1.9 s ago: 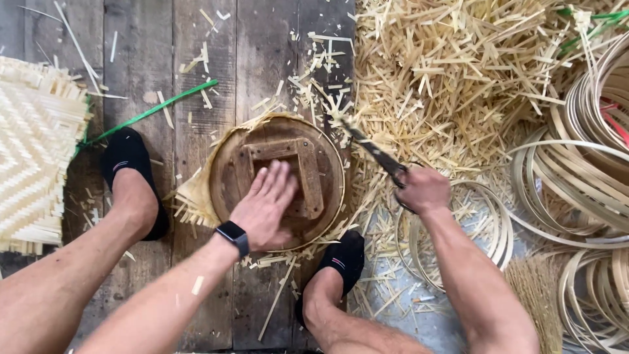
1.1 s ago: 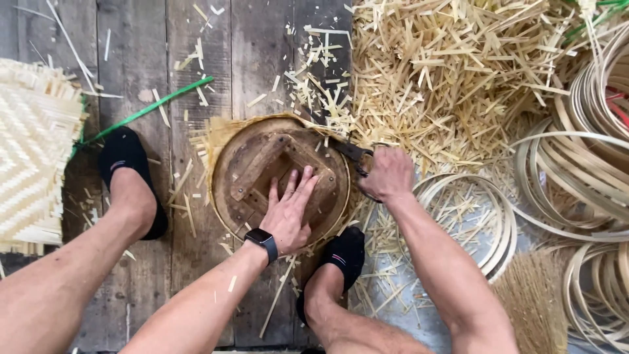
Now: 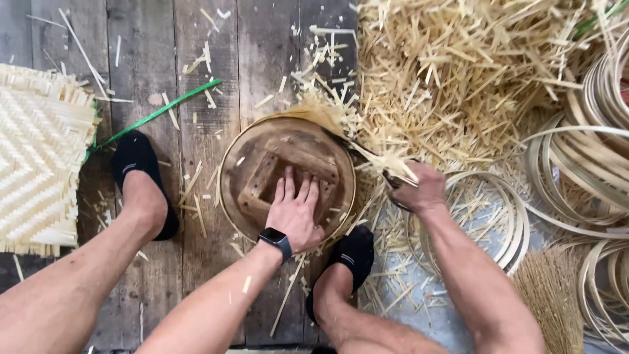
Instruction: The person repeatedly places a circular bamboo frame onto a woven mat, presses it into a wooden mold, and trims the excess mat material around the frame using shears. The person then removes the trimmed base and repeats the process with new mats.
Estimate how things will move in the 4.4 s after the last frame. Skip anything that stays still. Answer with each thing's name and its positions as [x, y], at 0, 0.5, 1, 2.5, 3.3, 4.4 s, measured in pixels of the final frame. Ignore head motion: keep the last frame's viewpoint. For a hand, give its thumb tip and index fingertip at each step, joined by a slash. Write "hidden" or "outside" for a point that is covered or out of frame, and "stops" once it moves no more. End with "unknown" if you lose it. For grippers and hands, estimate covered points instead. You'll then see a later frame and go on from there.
black metal shears: [378, 167] [380, 163] [371, 167] [388, 136] [433, 145] [433, 145]
left hand: [321, 228]/[309, 176] [301, 243]/[313, 192] [294, 247]/[314, 204] [272, 234]/[302, 218] [332, 141]/[324, 137] [230, 206]/[230, 205]
right hand: [393, 177]/[397, 174] [402, 168]/[414, 183] [387, 187]/[396, 176] [399, 167]/[414, 168] [347, 200]/[346, 205] [351, 209]/[355, 203]

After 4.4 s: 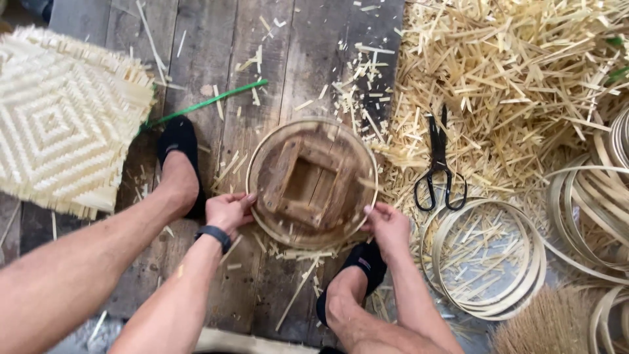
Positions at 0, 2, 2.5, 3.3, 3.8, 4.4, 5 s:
round wooden mold: [312, 184] [385, 216] [346, 174] [313, 158] stops
round woven bamboo tray: [312, 184] outside outside outside outside hidden hidden
square woven bamboo mat: [59, 123] [59, 123] [49, 114] [40, 31] outside [320, 166] [312, 149]
left hand: [251, 193]/[250, 193] [294, 63]/[304, 73] [135, 146]/[97, 130] outside outside [303, 236]/[315, 221] [247, 143]/[240, 142]
right hand: [366, 211]/[369, 207] [404, 252]/[380, 227] [410, 190]/[391, 183] [388, 204]/[387, 205] [387, 198]/[386, 200] [430, 173]/[400, 165] [335, 177]/[362, 141]

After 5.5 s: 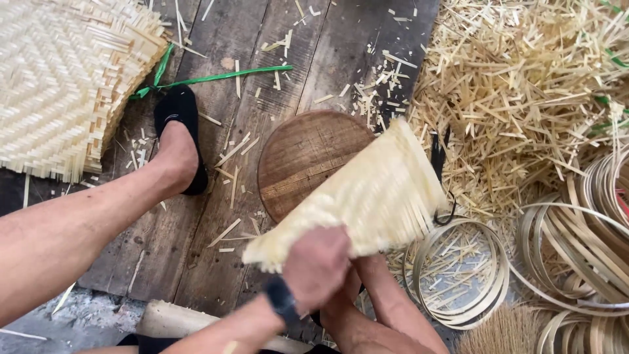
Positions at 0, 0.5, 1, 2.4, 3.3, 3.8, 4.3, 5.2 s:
square woven bamboo mat: [354, 202] [320, 165] [325, 180] stops
thin bamboo hoop: hidden hidden [492, 270] [431, 155] [363, 168] [319, 349] outside [314, 198]
left hand: [331, 236]/[334, 237] [256, 153]/[244, 140] [254, 145]/[220, 119] [296, 115]/[324, 117] [269, 141]/[301, 146] [291, 232]/[295, 252] [245, 206]/[240, 260] [224, 104]/[233, 137]
right hand: [318, 206]/[332, 175] [373, 208]/[395, 190] [460, 297]/[462, 291] [597, 201]/[552, 194] [470, 183]/[506, 160] [336, 232]/[369, 214] [256, 246]/[281, 244] [448, 173]/[406, 183]

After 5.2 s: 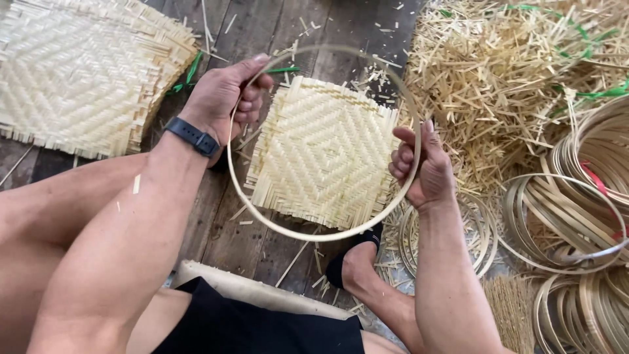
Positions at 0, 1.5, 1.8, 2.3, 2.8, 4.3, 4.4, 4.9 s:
square woven bamboo mat: [324, 154] [324, 154] [324, 154] [324, 154] [341, 133] [316, 162] [319, 155] [345, 106]
thin bamboo hoop: [324, 144] [322, 155] [323, 150] [323, 152] [340, 139] [315, 166] [318, 158] [340, 114]
left hand: [259, 61]/[265, 87] [269, 140]/[265, 136] [271, 138]/[266, 136] [270, 136]/[266, 135] [352, 86]/[350, 86] [279, 101]/[273, 123] [271, 97]/[265, 118] [292, 91]/[293, 91]
right hand: [430, 125]/[397, 137] [378, 165]/[380, 162] [377, 167]/[379, 164] [377, 170]/[378, 168] [293, 198]/[299, 168] [379, 141]/[369, 160] [384, 139]/[370, 152] [408, 127]/[408, 129]

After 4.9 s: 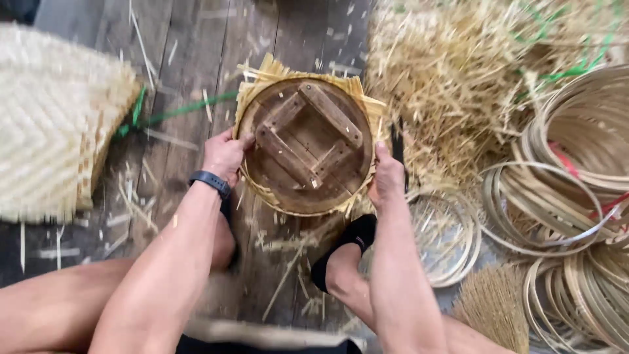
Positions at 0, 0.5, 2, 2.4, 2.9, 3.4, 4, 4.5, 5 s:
black metal shears: [398, 152] [398, 152] [389, 172] [390, 184] [348, 191] [350, 175] [361, 182] [368, 182] [370, 180]
round wooden mold: [306, 144] [281, 188] [280, 194] [290, 193] [295, 184] [302, 183] stops
square woven bamboo mat: [308, 138] [281, 185] [283, 194] [292, 191] [298, 183] [303, 181] stops
thin bamboo hoop: [306, 145] [281, 188] [280, 194] [290, 193] [295, 184] [302, 183] stops
left hand: [250, 132]/[253, 130] [279, 187]/[236, 168] [300, 140]/[296, 138] [326, 195]/[294, 157] [320, 210]/[328, 166] [316, 216]/[335, 174] [297, 217]/[320, 184] [325, 217]/[319, 174] [304, 230]/[316, 188]
right hand: [378, 145]/[380, 144] [288, 169]/[302, 142] [383, 205]/[401, 188] [381, 211]/[379, 205] [351, 215]/[369, 217] [367, 197]/[374, 196] [380, 195]/[386, 201] [385, 202]/[389, 199] [383, 195]/[388, 199]

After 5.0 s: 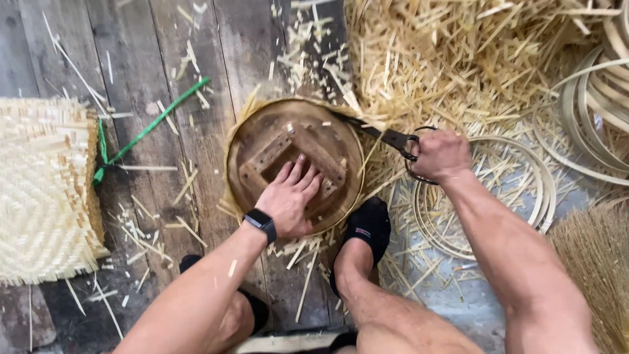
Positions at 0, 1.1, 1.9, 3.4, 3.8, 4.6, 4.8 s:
black metal shears: [391, 139] [382, 145] [362, 140] [343, 132] [390, 138] [407, 119] [355, 146]
round wooden mold: [295, 167] [285, 167] [287, 174] [287, 176] [283, 175] [279, 178] [284, 182]
square woven bamboo mat: [293, 167] [282, 166] [286, 172] [287, 176] [283, 175] [279, 178] [284, 182]
thin bamboo hoop: [295, 167] [285, 167] [287, 174] [287, 176] [283, 175] [279, 178] [284, 182]
left hand: [311, 229]/[316, 173] [318, 209]/[309, 150] [290, 216]/[315, 173] [300, 226]/[308, 173] [275, 231]/[306, 186] [319, 149]/[292, 132] [324, 202]/[307, 149]
right hand: [413, 154]/[421, 157] [402, 156]/[415, 163] [389, 149]/[401, 152] [373, 152]/[389, 141] [405, 156]/[424, 157] [405, 152]/[423, 156] [377, 169]/[394, 155]

